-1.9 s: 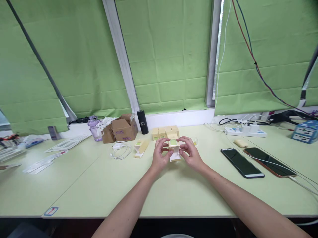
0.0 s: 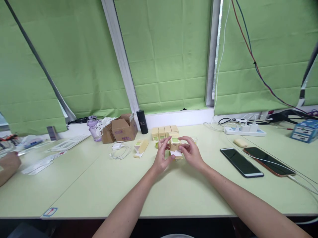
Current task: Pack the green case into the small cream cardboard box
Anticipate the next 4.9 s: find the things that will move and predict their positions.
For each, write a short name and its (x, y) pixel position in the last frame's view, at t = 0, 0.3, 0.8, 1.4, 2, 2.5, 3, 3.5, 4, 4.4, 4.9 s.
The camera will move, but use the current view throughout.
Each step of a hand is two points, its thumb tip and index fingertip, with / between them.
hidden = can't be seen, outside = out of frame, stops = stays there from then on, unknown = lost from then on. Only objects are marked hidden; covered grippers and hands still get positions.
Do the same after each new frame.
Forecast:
small cream cardboard box: (175, 145) (175, 145) (172, 144) (171, 144) (171, 144) (172, 144) (172, 143) (172, 143) (172, 143) (172, 141) (167, 139)
left hand: (175, 155)/(171, 137) (177, 157)/(171, 138) (173, 151)/(169, 139) (171, 149)/(167, 140) (171, 148)/(168, 141) (172, 149)/(169, 141) (174, 150)/(169, 141) (173, 149)/(168, 142) (173, 148)/(168, 142) (172, 150)/(168, 140) (168, 145)/(163, 138)
right hand: (180, 146)/(179, 140) (180, 146)/(178, 140) (179, 147)/(175, 141) (178, 150)/(175, 142) (177, 152)/(175, 143) (176, 150)/(175, 143) (176, 150)/(176, 143) (176, 149)/(175, 143) (177, 148)/(175, 143) (176, 150)/(175, 139) (175, 156)/(173, 139)

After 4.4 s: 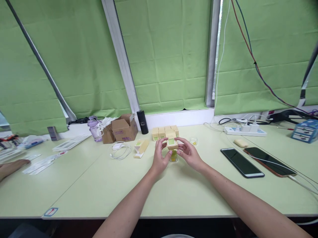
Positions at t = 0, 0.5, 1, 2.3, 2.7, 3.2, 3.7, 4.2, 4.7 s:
small cream cardboard box: (172, 141) (168, 139) (164, 141) (172, 154) (172, 154) (172, 156) stops
green case with clear base: (173, 156) (173, 156) (173, 156) (181, 150) (181, 150) (181, 150) (181, 150) (181, 150) (183, 142)
left hand: (172, 150)/(168, 140) (169, 145)/(163, 138) (166, 144)/(160, 140) (167, 150)/(164, 146) (167, 150)/(168, 144) (167, 148)/(166, 141) (167, 148)/(167, 141) (162, 153)/(166, 143) (163, 154)/(167, 144)
right hand: (176, 150)/(175, 139) (175, 156)/(174, 139) (176, 158)/(169, 146) (185, 153)/(182, 148) (185, 153)/(182, 149) (185, 154)/(181, 149) (185, 154)/(181, 148) (185, 154)/(181, 148) (185, 146)/(183, 139)

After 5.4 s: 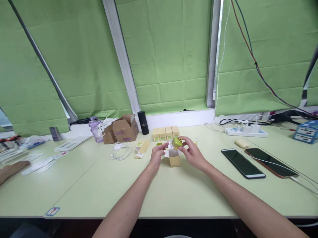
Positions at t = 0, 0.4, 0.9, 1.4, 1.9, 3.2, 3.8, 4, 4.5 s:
green case with clear base: (177, 143) (176, 146) (174, 151) (174, 153) (173, 154) stops
left hand: (165, 154)/(169, 144) (165, 154)/(169, 144) (165, 154)/(169, 144) (165, 155)/(170, 144) (165, 155)/(170, 144) (165, 154)/(169, 145) (166, 153)/(169, 144) (168, 151)/(170, 144) (172, 151)/(169, 145)
right hand: (180, 147)/(177, 139) (180, 149)/(176, 142) (179, 155)/(175, 149) (177, 156)/(175, 152) (176, 150)/(174, 152) (183, 149)/(180, 145) stops

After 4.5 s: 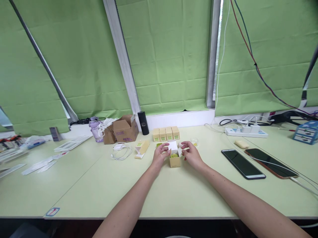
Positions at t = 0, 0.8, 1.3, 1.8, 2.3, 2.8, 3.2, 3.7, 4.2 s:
right hand: (183, 151)/(181, 145) (182, 153)/(180, 145) (177, 151)/(179, 146) (176, 152)/(178, 146) (175, 153)/(177, 147) (175, 152)/(177, 147) (176, 152)/(177, 146) (178, 150)/(178, 149) (180, 154)/(178, 155)

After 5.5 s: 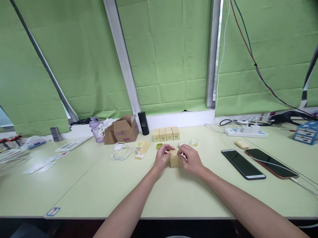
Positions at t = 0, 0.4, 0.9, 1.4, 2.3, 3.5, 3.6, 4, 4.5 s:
small cream cardboard box: (175, 160) (176, 160) (175, 159) (174, 158) (175, 156) (183, 131) (185, 128) (185, 135) (184, 133)
left hand: (172, 154)/(172, 149) (172, 155)/(172, 149) (172, 157)/(172, 148) (168, 152)/(168, 147) (165, 153)/(166, 148) (164, 152)/(164, 148) (164, 152)/(164, 148) stops
right hand: (182, 156)/(179, 157) (180, 153)/(179, 152) (179, 154)/(179, 149) (182, 154)/(181, 148) (184, 153)/(182, 150) (185, 133)/(185, 124) (187, 130)/(187, 123) (189, 134)/(187, 128) (187, 137)/(184, 134)

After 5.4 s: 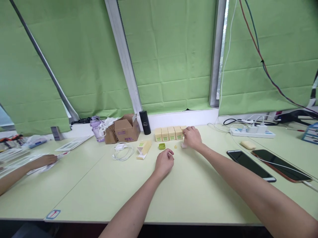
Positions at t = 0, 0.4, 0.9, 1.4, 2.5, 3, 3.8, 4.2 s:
green rounded case lid: (162, 146) (162, 146) (162, 145) (174, 148) (179, 150) (179, 150) (182, 149) (183, 151)
left hand: (170, 159)/(174, 156) (161, 149)/(161, 144) (160, 150)/(161, 140) (169, 153)/(174, 142) (174, 153)/(174, 145) (175, 150)/(175, 149) (175, 151)/(176, 153) (176, 155)/(175, 144)
right hand: (186, 137)/(183, 135) (181, 163)/(178, 160) (181, 162)/(178, 160) (182, 156)/(179, 147) (180, 153)/(180, 147) (180, 157)/(179, 144) (181, 152)/(180, 145) (180, 151)/(178, 149)

